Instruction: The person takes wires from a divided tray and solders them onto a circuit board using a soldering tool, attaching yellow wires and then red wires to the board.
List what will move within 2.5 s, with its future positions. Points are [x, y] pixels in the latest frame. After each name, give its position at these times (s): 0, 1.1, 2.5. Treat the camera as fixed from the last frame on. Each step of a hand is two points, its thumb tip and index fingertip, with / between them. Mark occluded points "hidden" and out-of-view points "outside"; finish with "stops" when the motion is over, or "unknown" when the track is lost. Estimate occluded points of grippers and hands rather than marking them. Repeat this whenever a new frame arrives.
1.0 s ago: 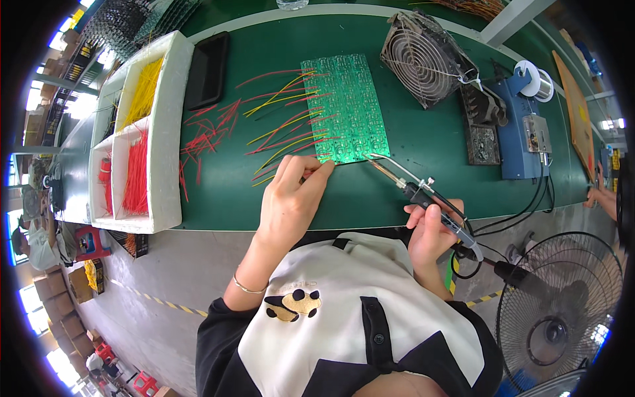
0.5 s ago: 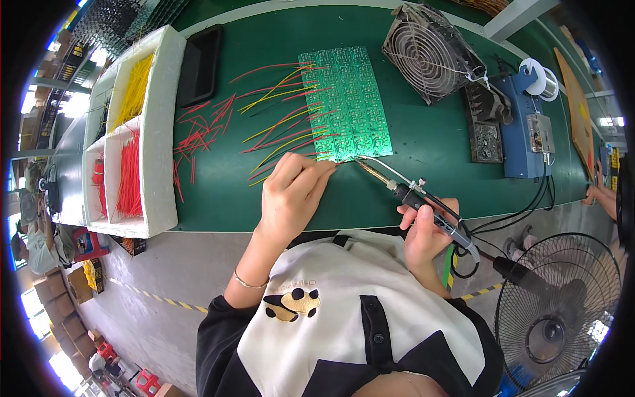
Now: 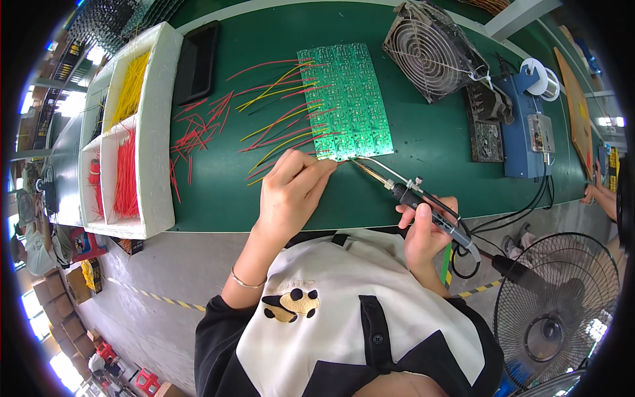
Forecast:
soldering iron with solder feed tube: hidden [409, 199] [432, 192]
thin black wire: [339, 163] [338, 162] [284, 185]
left hand: [329, 171]/[330, 165] [327, 170]/[329, 164] [228, 173]/[225, 163]

